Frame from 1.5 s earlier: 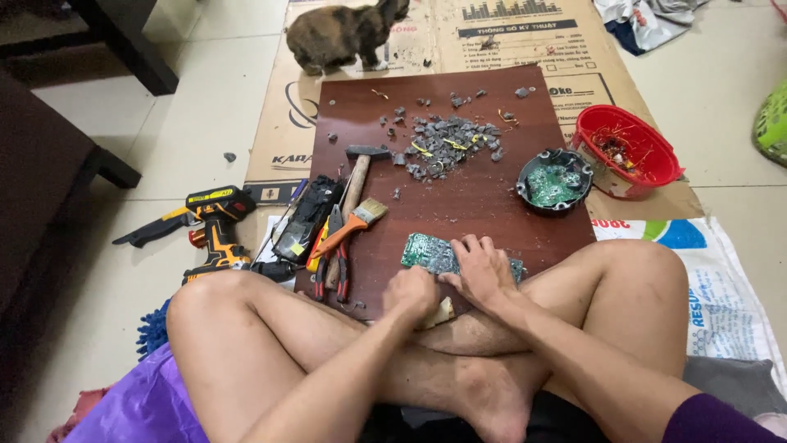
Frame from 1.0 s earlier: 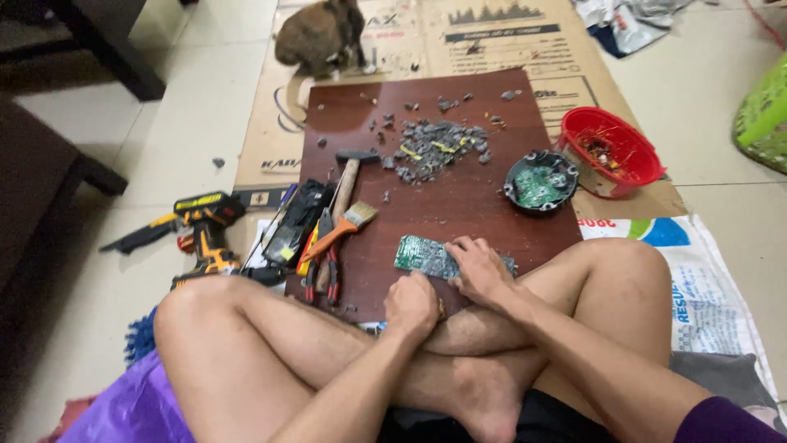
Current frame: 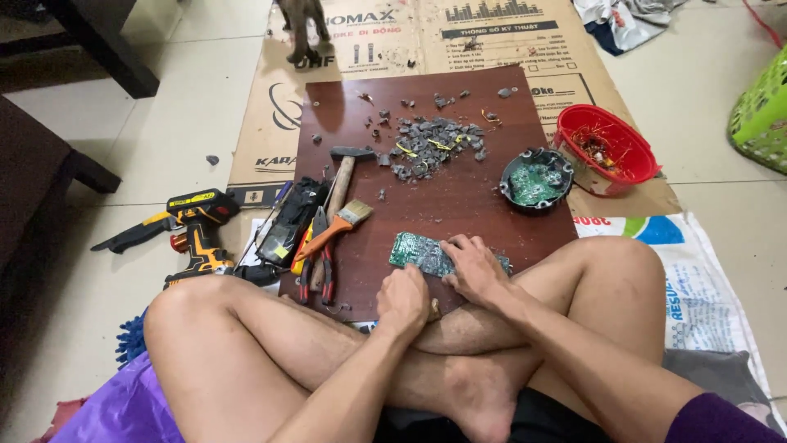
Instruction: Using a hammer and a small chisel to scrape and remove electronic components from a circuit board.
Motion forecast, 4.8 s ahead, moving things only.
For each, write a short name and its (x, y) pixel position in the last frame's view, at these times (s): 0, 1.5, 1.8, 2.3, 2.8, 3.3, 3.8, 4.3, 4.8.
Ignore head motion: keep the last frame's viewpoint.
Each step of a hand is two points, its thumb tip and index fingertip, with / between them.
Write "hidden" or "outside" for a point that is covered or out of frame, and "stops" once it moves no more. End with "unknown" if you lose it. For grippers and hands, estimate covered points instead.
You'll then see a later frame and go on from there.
left hand: (417, 264)/(411, 281) (432, 281)/(423, 288) (423, 284)/(417, 285) (428, 280)/(417, 291) (423, 276)/(419, 283) (426, 286)/(419, 291) (433, 285)/(430, 293) (429, 274)/(422, 287) (428, 278)/(426, 290)

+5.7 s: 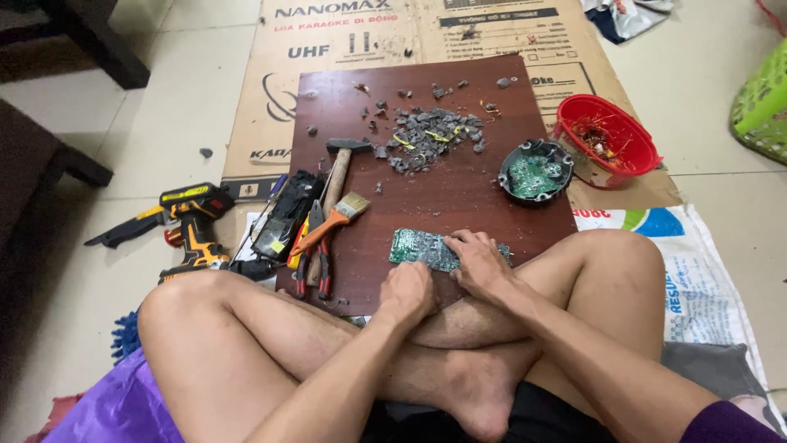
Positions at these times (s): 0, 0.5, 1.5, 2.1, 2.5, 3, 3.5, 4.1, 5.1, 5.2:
wooden-handled scraping tool: hidden hidden (344, 278) (355, 284) (358, 287) (367, 282) (366, 296) (355, 292) (364, 296) (358, 291)
left hand: (423, 278)/(417, 283) (401, 270)/(400, 276) (398, 247)/(394, 253) (408, 267)/(404, 275) (411, 261)/(406, 270) (415, 258)/(412, 267) (413, 261)/(410, 274) (404, 271)/(405, 278) (410, 261)/(409, 273) (410, 263)/(407, 276)
right hand: (453, 274)/(445, 240) (454, 275)/(444, 240) (457, 269)/(441, 243) (433, 281)/(445, 233) stops

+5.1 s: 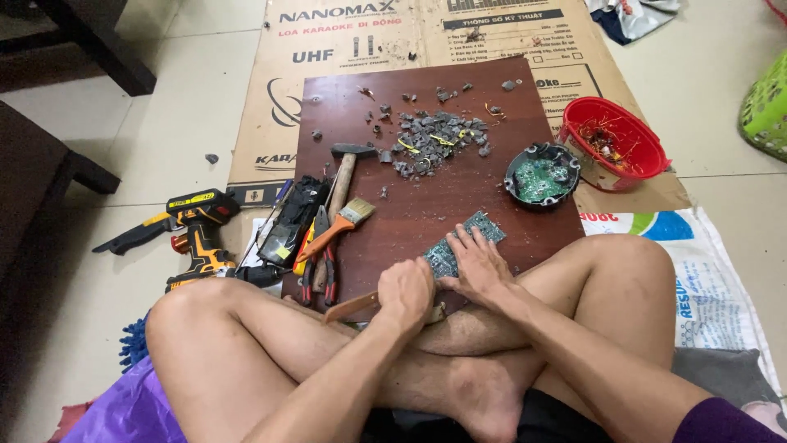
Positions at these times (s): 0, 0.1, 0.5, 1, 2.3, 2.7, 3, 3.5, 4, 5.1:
rectangular green circuit board: (448, 256) (448, 255) (447, 256) (446, 260) (442, 273) stops
wooden-handled scraping tool: (370, 300) (364, 296) (363, 306) (363, 298) (353, 296) (354, 291) (355, 303) (355, 301) (355, 294) (359, 292)
left hand: (417, 266)/(415, 278) (416, 268)/(413, 281) (416, 273)/(414, 284) (413, 285)/(413, 291) (413, 286)/(409, 289) (408, 286)/(408, 290) (419, 285)/(411, 292) (421, 283)/(410, 289) (410, 285)/(412, 288) (412, 285)/(412, 291)

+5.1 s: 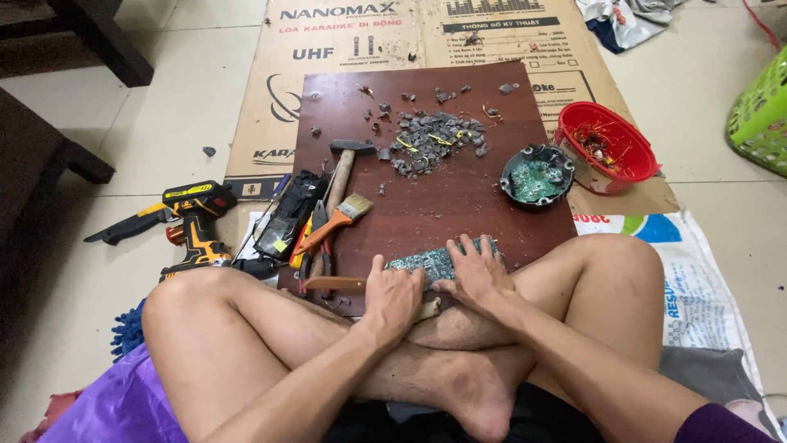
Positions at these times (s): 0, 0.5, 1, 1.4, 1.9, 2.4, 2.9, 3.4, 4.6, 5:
wooden-handled scraping tool: (358, 284) (358, 302) (365, 301) (360, 300) (367, 299) (362, 296) (363, 291) (366, 291) (342, 266) (352, 282)
left hand: (411, 278)/(410, 284) (408, 279)/(406, 289) (416, 282)/(415, 287) (413, 275)/(411, 284) (417, 271)/(415, 277) (414, 269)/(411, 278) (414, 270)/(411, 281) (417, 278)/(416, 280) (403, 264)/(391, 275) (411, 276)/(399, 283)

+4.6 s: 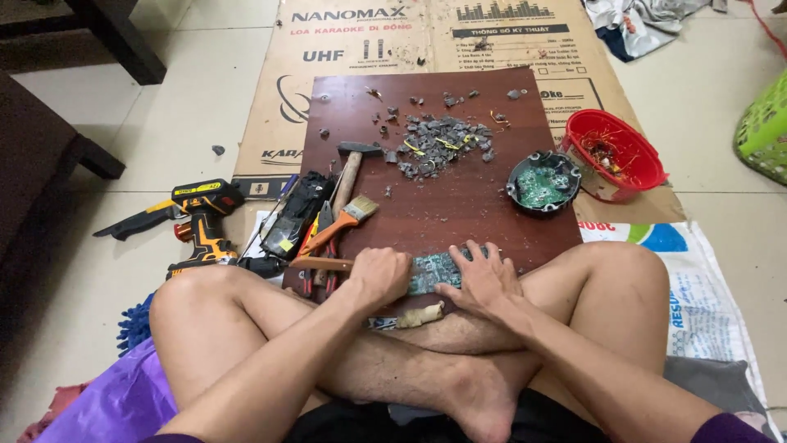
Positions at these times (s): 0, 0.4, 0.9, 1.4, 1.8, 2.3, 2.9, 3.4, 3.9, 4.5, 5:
wooden-handled scraping tool: (347, 266) (356, 282) (361, 279) (362, 274) (353, 286) (352, 293) (357, 310) (367, 284) (364, 261) (360, 258) (358, 274)
left hand: (408, 265)/(396, 276) (415, 278)/(402, 284) (416, 276)/(407, 280) (413, 277)/(411, 279) (417, 280)/(411, 285) (424, 280)/(410, 286) (427, 281)/(408, 286) (418, 284)/(416, 280) (412, 282)/(414, 282) (420, 275)/(410, 276) (424, 281)/(412, 280)

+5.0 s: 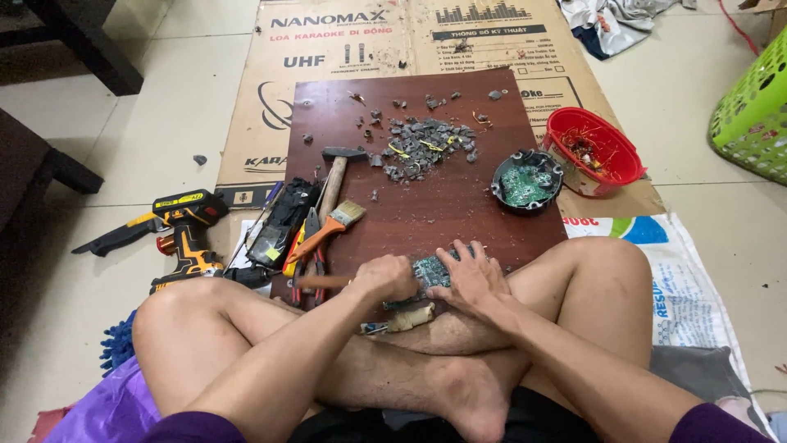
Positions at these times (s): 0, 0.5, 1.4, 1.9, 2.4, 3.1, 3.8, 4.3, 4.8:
wooden-handled scraping tool: (347, 282) (351, 277) (361, 268) (357, 283) (355, 310) (335, 307) (342, 325) (348, 327) hidden
left hand: (413, 286)/(401, 286) (405, 281)/(398, 284) (407, 276)/(401, 278) (406, 280)/(401, 286) (405, 286)/(404, 295) (386, 284)/(387, 293) (393, 290)/(391, 300) (398, 285)/(395, 298) (399, 282)/(400, 295)
right hand: (430, 290)/(439, 253) (430, 290)/(439, 254) (431, 290)/(440, 254) (431, 289)/(439, 254) (431, 289)/(441, 253) (429, 288)/(441, 250) (425, 281)/(445, 252) (424, 279)/(451, 257) (424, 275)/(452, 256)

